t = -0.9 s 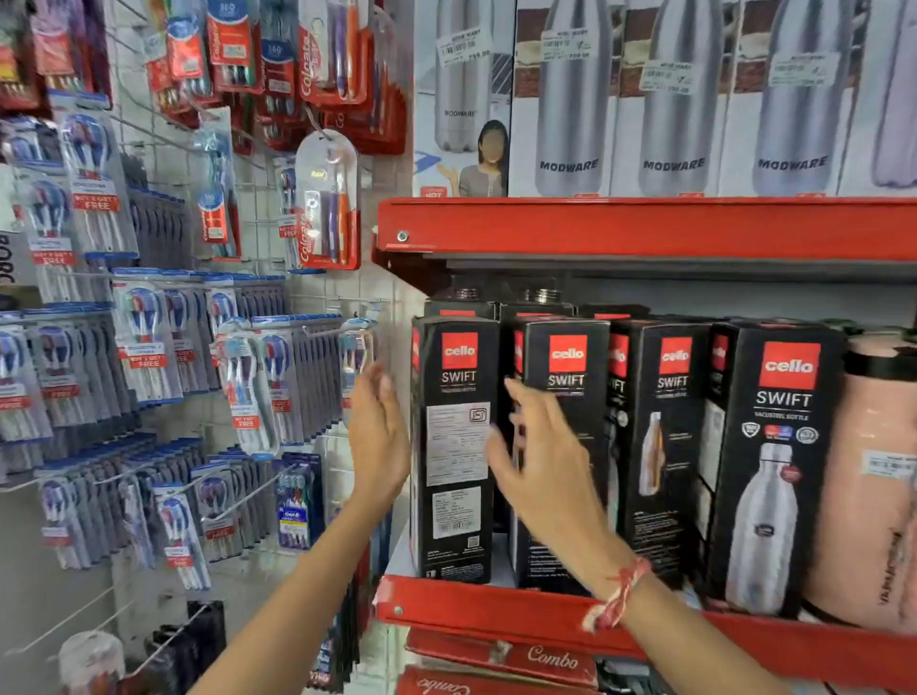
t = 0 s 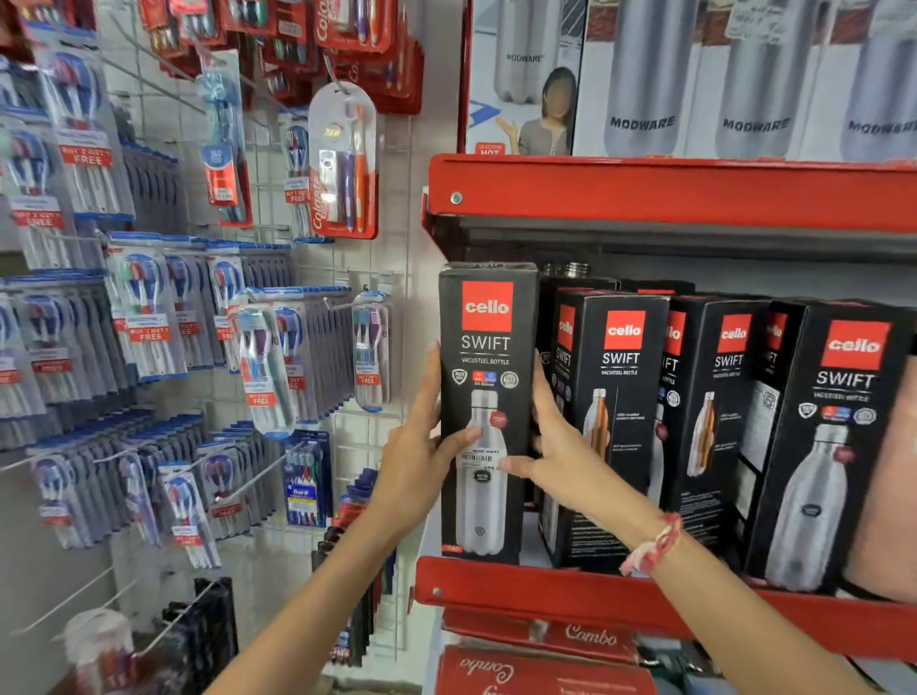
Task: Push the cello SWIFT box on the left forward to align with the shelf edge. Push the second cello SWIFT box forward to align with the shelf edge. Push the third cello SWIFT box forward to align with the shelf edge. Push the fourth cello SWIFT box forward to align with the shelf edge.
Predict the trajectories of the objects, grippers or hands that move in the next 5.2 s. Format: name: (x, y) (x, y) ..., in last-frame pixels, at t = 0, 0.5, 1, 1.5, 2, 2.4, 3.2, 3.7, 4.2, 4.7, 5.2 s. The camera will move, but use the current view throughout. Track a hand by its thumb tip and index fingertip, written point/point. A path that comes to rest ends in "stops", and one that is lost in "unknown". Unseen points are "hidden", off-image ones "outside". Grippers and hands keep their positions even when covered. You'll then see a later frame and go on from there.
black cello SWIFT box with price sticker: (484, 413) (494, 426) stops
black cello SWIFT box: (606, 427) (606, 427) (606, 427) (622, 418) (591, 419) (583, 430) (598, 429) stops
left hand: (478, 428)/(434, 342) (481, 442)/(454, 366) (492, 441)/(465, 378) (634, 466)/(582, 376) (587, 449)/(551, 371) (563, 460)/(543, 384) (736, 487)/(658, 384) (694, 452)/(650, 369) (676, 448)/(645, 374) (581, 432)/(566, 400) (492, 475)/(464, 430)

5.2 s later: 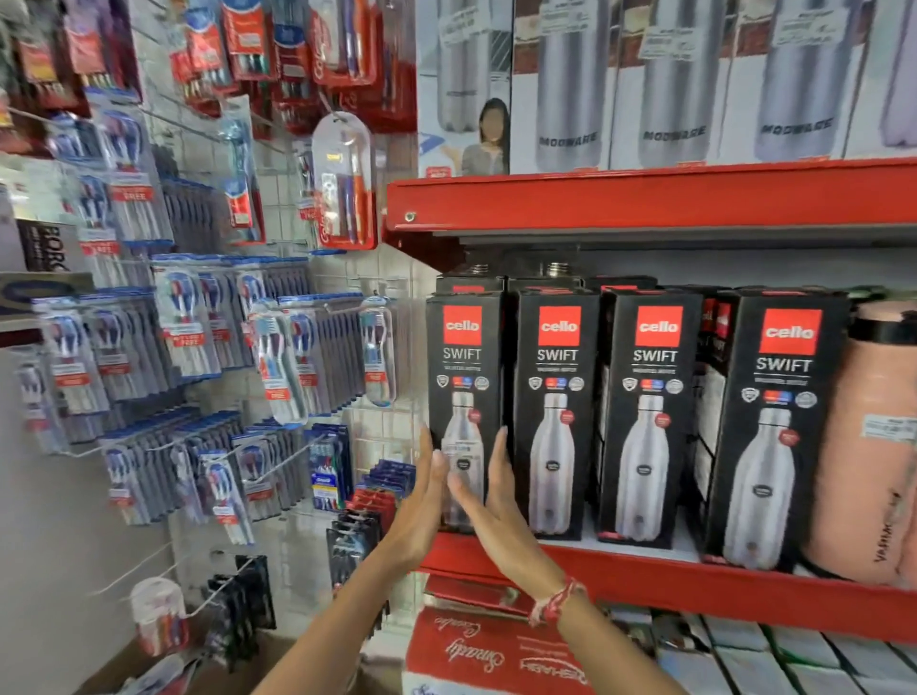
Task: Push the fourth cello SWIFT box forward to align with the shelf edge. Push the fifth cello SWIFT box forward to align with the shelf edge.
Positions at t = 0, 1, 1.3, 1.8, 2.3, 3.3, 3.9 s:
black cello SWIFT box: (771, 433) (771, 433) (771, 433) (771, 433) (771, 433) (771, 433) (744, 430)
left hand: (445, 453)/(427, 416) (525, 467)/(512, 452) (512, 458)/(508, 458) (523, 475)/(539, 489) (634, 460)/(614, 463) (746, 490)/(733, 487) (734, 500)/(673, 509)
right hand: (446, 471)/(502, 420) (568, 470)/(593, 438) (555, 475)/(578, 449) (577, 496)/(581, 465) (659, 480)/(684, 467) (794, 521)/(825, 489) (781, 513)/(774, 501)

